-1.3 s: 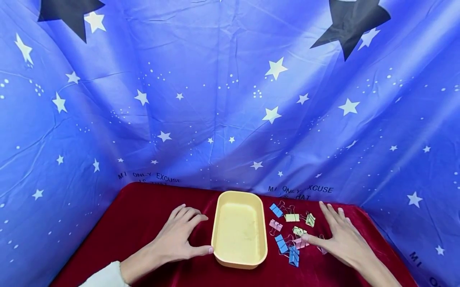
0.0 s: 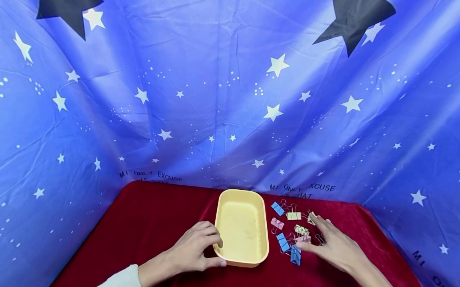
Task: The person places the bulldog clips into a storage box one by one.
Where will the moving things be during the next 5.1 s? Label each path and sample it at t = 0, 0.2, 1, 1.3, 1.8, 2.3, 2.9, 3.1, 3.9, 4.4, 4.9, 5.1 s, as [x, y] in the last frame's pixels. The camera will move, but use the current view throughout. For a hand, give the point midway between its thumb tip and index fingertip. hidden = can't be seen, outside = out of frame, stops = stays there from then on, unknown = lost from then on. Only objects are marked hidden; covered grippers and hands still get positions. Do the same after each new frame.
pink binder clip: [325, 247] [325, 247] [325, 247] [325, 247] [327, 248] [329, 248] [324, 249] [322, 249] [327, 238] [324, 227] [312, 216] [307, 213]
right hand: [313, 228] [318, 230] [323, 235] [323, 236] [329, 241] [333, 242] [335, 247] [336, 249] [347, 239] [343, 229] [330, 218] [323, 214]

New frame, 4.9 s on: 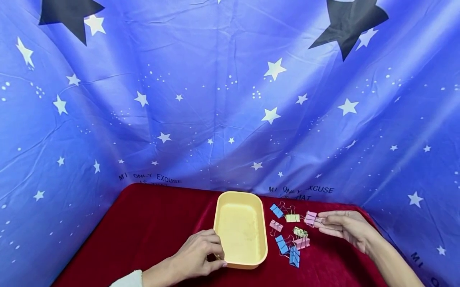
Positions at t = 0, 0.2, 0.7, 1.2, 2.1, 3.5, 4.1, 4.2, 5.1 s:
pink binder clip: [310, 218] [305, 214] [292, 209] [280, 205] [257, 205] [239, 223] stops
right hand: [328, 220] [322, 216] [306, 209] [293, 204] [270, 202] [286, 210] [301, 218] [303, 220] [309, 234]

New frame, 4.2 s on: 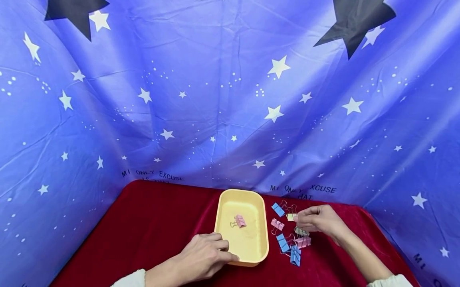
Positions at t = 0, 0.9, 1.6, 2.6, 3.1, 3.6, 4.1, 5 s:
pink binder clip: [303, 242] [303, 242] [302, 243] [308, 238] [309, 246] [305, 232] [289, 219] [261, 212]
right hand: [304, 219] [310, 233] [311, 244] [323, 231] [325, 239] [324, 228] [307, 215] [275, 208]

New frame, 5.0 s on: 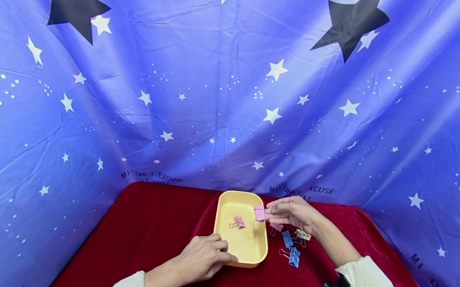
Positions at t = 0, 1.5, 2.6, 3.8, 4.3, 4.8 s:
pink binder clip: [259, 213] [248, 231] stops
right hand: [274, 209] [296, 218] [314, 231] [296, 235] [298, 232] [303, 227]

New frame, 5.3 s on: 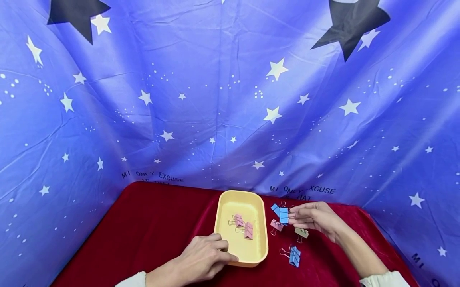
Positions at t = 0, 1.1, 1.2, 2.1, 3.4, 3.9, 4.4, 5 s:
blue binder clip: [284, 216] [257, 204] [257, 206] [246, 210] stops
right hand: [298, 214] [271, 201] [269, 200] [278, 207] [307, 230] [308, 235] [305, 231] [312, 234]

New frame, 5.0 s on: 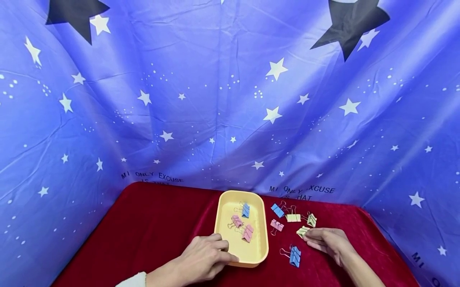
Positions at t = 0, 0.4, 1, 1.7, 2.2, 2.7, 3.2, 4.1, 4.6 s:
yellow binder clip: [303, 233] [303, 230] [302, 221] [282, 212] [263, 208] [254, 238] stops
right hand: [313, 234] [315, 232] [314, 224] [295, 214] [276, 211] [269, 212] [275, 216] [294, 231] [300, 239]

